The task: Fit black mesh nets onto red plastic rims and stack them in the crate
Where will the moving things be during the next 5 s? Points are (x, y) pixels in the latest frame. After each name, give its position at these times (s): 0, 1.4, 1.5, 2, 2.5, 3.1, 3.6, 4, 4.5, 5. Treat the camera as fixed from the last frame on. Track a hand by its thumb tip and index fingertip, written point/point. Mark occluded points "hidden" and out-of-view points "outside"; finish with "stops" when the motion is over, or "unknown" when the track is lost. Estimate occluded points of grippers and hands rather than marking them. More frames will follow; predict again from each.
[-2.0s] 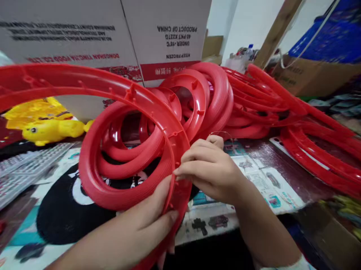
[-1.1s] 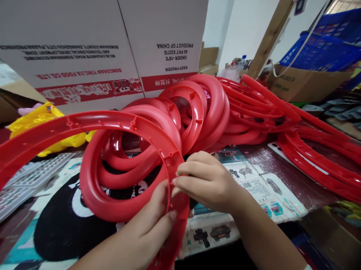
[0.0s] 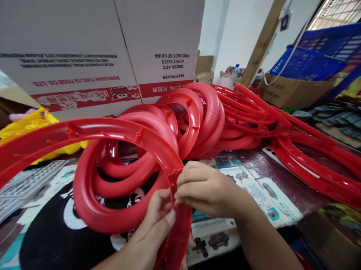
red plastic rim: (144, 138) (141, 138) (143, 138) (141, 143) (132, 150) (138, 153) (142, 154) (145, 160) (141, 160) (146, 164)
left hand: (176, 202)/(177, 196) (188, 219)/(184, 213) (188, 220)/(184, 214) (188, 232)/(184, 190) (184, 211)/(177, 176) (182, 234)/(187, 190) (190, 245)/(191, 200) (185, 211)/(185, 192) (179, 213)/(181, 192) (183, 224)/(179, 189)
right hand: (178, 194)/(177, 200) (182, 193)/(179, 194) (181, 192)/(179, 192) (176, 191)/(177, 190) (172, 196)/(174, 196) (175, 197)/(176, 199) (172, 202)/(176, 198) (170, 200)/(176, 200) (171, 200)/(171, 199) (173, 197)/(173, 201)

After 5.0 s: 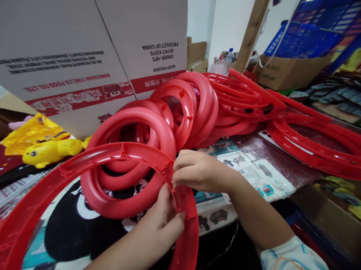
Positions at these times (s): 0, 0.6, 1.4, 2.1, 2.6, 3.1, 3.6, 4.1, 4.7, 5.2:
red plastic rim: (147, 154) (149, 154) (143, 154) (150, 154) (145, 156) (144, 156) (142, 156) (141, 158) (145, 158) (146, 162)
thin wire string: (232, 240) (238, 241) (232, 237) (237, 239) (228, 236) (216, 239) (211, 234) (211, 240) (218, 240) (224, 235)
left hand: (186, 203)/(180, 175) (178, 189)/(184, 179) (186, 196)/(186, 175) (179, 198)/(187, 179) (186, 195)/(187, 182) (184, 201)/(187, 188) (185, 204)/(181, 187) (183, 205)/(182, 194) (187, 211)/(189, 200) (190, 209)/(188, 186)
right hand: (174, 180)/(174, 184) (175, 179)/(174, 184) (174, 189)/(175, 190) (179, 191)/(178, 189) (173, 196)/(176, 194) (175, 192)/(178, 198) (169, 189)/(174, 180) (173, 176)/(169, 185) (169, 179)/(168, 184) (170, 179)/(168, 185)

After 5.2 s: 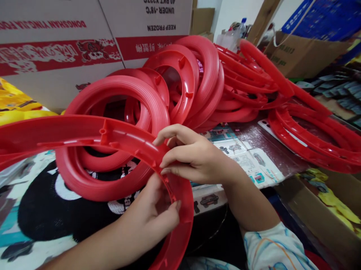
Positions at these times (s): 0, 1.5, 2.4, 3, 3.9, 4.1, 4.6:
red plastic rim: (135, 142) (132, 135) (138, 141) (143, 144) (130, 138) (130, 140) (127, 142)
thin wire string: (221, 225) (170, 142) (176, 146) (184, 149) (181, 131) (176, 141) (177, 142)
left hand: (185, 195)/(184, 172) (168, 183)/(167, 184) (171, 190)/(171, 191) (175, 197)/(164, 188) (187, 206)/(176, 168) (190, 210)/(181, 167) (174, 172)/(168, 166)
right hand: (164, 163)/(162, 169) (171, 219)/(172, 216) (173, 220)/(184, 197) (166, 182)/(168, 143) (149, 170)/(151, 168) (151, 173)/(152, 163) (148, 169)/(150, 163)

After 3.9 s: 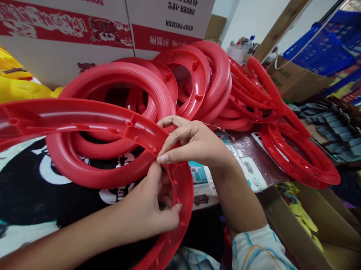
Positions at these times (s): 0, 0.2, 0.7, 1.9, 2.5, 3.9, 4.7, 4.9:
red plastic rim: (140, 130) (140, 132) (138, 134) (141, 140) (140, 141) (138, 138) (137, 143) (136, 143)
thin wire string: (189, 132) (184, 140) (185, 141) (189, 153) (197, 151) (195, 157) (215, 106) (207, 115)
left hand: (185, 203)/(177, 166) (187, 206)/(183, 166) (178, 169)/(172, 163) (183, 181)/(181, 169) (190, 195)/(194, 176) (174, 174)/(171, 168) (186, 194)/(185, 181) (188, 192)/(189, 176)
right hand: (157, 164)/(160, 163) (159, 167)/(161, 158) (155, 164)/(157, 158) (162, 175)/(165, 171) (161, 168)/(164, 172) (154, 168)/(160, 166) (156, 167)/(160, 169) (155, 166)/(160, 169)

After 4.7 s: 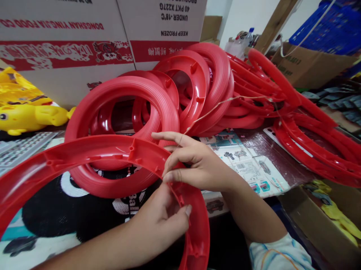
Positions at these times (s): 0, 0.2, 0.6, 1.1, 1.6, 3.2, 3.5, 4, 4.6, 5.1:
red plastic rim: (141, 153) (140, 153) (137, 152) (131, 149) (149, 182) (160, 182) (160, 181) (164, 177) (162, 173) (163, 176)
thin wire string: (217, 106) (210, 117) (212, 120) (192, 166) (174, 210) (195, 222) (201, 224) (206, 225) (204, 221) (204, 222)
left hand: (195, 202)/(194, 188) (198, 201)/(198, 183) (181, 177)/(179, 173) (184, 213)/(186, 212) outside outside outside outside outside outside
right hand: (161, 177)/(165, 178) (160, 175)/(166, 178) (157, 169)/(160, 172) outside/(189, 245) outside outside outside outside outside outside

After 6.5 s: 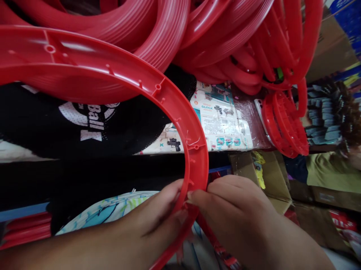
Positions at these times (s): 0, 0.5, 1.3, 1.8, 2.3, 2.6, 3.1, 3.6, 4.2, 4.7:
red plastic rim: (151, 83) (150, 83) (152, 85) (149, 86) (151, 89) (150, 87) (154, 92) (157, 88) (157, 86) (161, 91)
thin wire string: (191, 144) (188, 142) (187, 140) (184, 141) (185, 143) (185, 142) (183, 144) (183, 141) (184, 139) (189, 145)
left hand: (194, 207)/(201, 182) (197, 214)/(202, 200) (173, 219)/(189, 208) (181, 213)/(192, 207) (168, 224)/(190, 216) (170, 223)/(191, 204) (169, 239)/(189, 198) (181, 224)/(196, 176) (165, 227)/(187, 168) (168, 223)/(175, 158)
right hand: (205, 203)/(203, 219) (203, 200)/(201, 214) (202, 209)/(195, 215) (187, 217)/(185, 211) (184, 186)/(181, 196) (183, 185)/(191, 193) (183, 188)/(189, 198) (182, 187)/(192, 195) (184, 182)/(194, 188) (199, 176)/(190, 182)

